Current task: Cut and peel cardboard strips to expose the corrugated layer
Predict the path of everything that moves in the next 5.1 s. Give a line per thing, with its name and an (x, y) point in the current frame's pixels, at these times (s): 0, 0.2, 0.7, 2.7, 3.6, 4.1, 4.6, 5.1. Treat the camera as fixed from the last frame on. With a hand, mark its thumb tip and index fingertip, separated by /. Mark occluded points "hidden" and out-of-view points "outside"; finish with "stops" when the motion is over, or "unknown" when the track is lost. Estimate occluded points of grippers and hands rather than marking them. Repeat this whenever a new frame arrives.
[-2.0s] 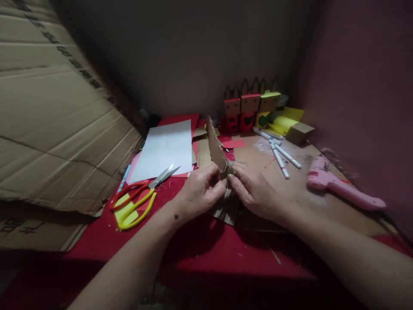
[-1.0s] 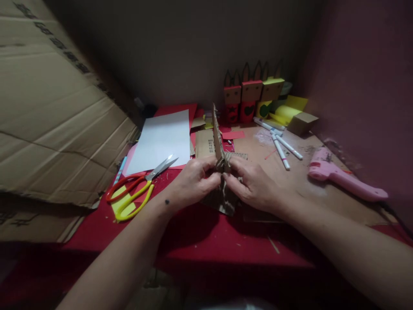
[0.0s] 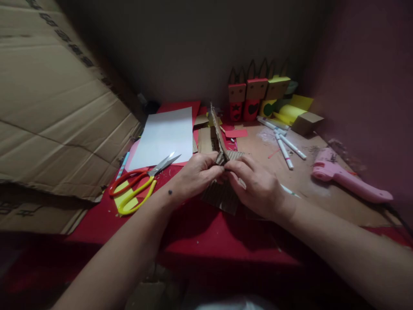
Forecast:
right hand: (231, 174)/(225, 174) (230, 175)/(225, 177) (235, 169)/(233, 171) (235, 167)/(233, 171) (236, 165)/(232, 167) (235, 168)/(235, 172) stops

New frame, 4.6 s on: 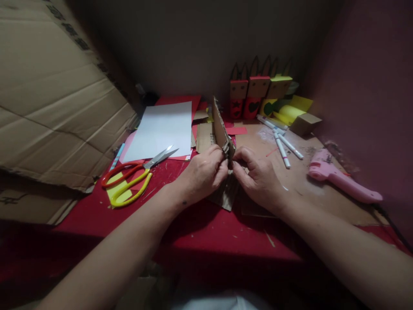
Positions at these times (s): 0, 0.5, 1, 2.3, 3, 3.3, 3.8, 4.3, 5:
brown cardboard strip: (221, 133) (221, 133) (222, 135) (221, 134) (218, 134) (215, 134) (215, 133) stops
left hand: (226, 162)/(227, 169) (225, 162)/(227, 170) (226, 164)/(231, 169) (227, 163)/(227, 172) (226, 159)/(216, 170) stops
right hand: (235, 163)/(234, 167) (234, 164)/(232, 167) (235, 161)/(236, 169) (232, 162)/(232, 164) (232, 162)/(233, 166) (230, 159)/(228, 164) (234, 159)/(229, 162) (227, 166)/(223, 169) (227, 163)/(228, 167)

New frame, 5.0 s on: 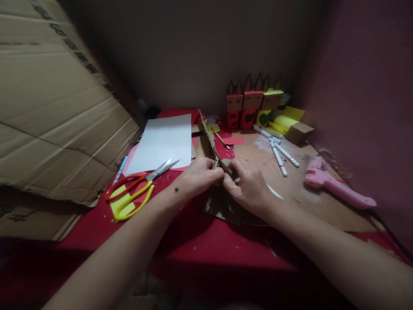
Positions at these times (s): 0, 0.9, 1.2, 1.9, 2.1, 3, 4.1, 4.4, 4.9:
left hand: (219, 175)/(216, 180) (221, 172)/(218, 177) (219, 162)/(212, 172) (213, 166)/(210, 174) (213, 166)/(211, 174) (215, 169)/(215, 174) (220, 173)/(223, 176) (223, 177)/(226, 177) (222, 180)/(226, 178)
right hand: (227, 174)/(228, 178) (229, 176)/(228, 178) (228, 175)/(218, 162) (225, 171)/(216, 170) (227, 170)/(218, 173) (227, 172)/(220, 178) (229, 169)/(228, 181) stops

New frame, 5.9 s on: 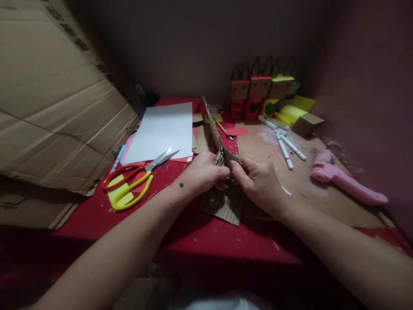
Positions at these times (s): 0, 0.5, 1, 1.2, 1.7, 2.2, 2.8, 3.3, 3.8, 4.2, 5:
left hand: (231, 175)/(233, 176) (231, 175)/(233, 176) (226, 177)/(231, 176) (225, 175)/(231, 174) (223, 172)/(228, 172) (224, 171)/(227, 172) (224, 169)/(224, 167) (222, 171)/(220, 171) (223, 169)/(225, 170) (221, 171)/(223, 171) (223, 170)/(227, 170)
right hand: (233, 163)/(235, 176) (233, 169)/(238, 175) (231, 172)/(228, 177) (232, 170)/(229, 175) (229, 169)/(227, 178) (231, 171)/(227, 174) (230, 169)/(228, 175) (230, 172)/(226, 173) (230, 169)/(229, 174) (233, 169)/(232, 176) (231, 170)/(228, 171)

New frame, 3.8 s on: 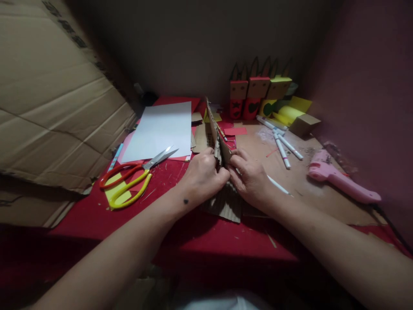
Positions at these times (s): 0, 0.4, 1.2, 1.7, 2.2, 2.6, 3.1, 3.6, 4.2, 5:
brown cardboard strip: (216, 137) (216, 137) (217, 137) (218, 137) (217, 138) (223, 136) (221, 132) (212, 126) (210, 137) (213, 140)
left hand: (221, 168)/(223, 168) (219, 169)/(222, 170) (221, 168)/(225, 169) (220, 168)/(220, 172) (220, 169)/(220, 173) (222, 165)/(224, 170) (222, 169)/(224, 170) (219, 172)/(219, 179) stops
right hand: (229, 167)/(227, 173) (231, 168)/(230, 174) (230, 169)/(226, 170) (230, 168)/(228, 170) (230, 170)/(231, 174) (229, 163)/(228, 167) (228, 155)/(225, 160) (231, 156)/(227, 163) (226, 173)/(224, 168) (222, 178)/(222, 165)

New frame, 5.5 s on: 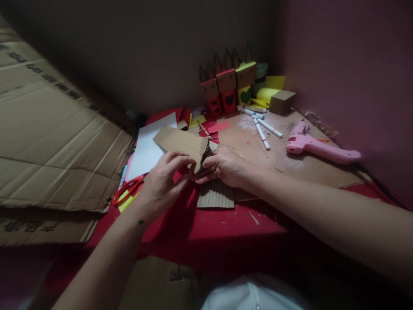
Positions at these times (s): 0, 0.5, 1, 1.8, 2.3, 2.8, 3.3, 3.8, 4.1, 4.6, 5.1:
brown cardboard strip: (184, 146) (184, 142) (146, 131) (151, 130) (139, 127) (142, 125) (143, 114) (147, 108) (157, 119) (164, 131) (175, 139)
right hand: (202, 169)/(196, 161) (207, 150)/(206, 148) (201, 156)/(199, 138) (184, 190)/(183, 145) (185, 196)/(173, 154) (186, 198)/(172, 160) (194, 191)/(175, 157) (194, 183)/(173, 156) (195, 183)/(173, 166) (193, 180)/(179, 174) (194, 166)/(186, 165)

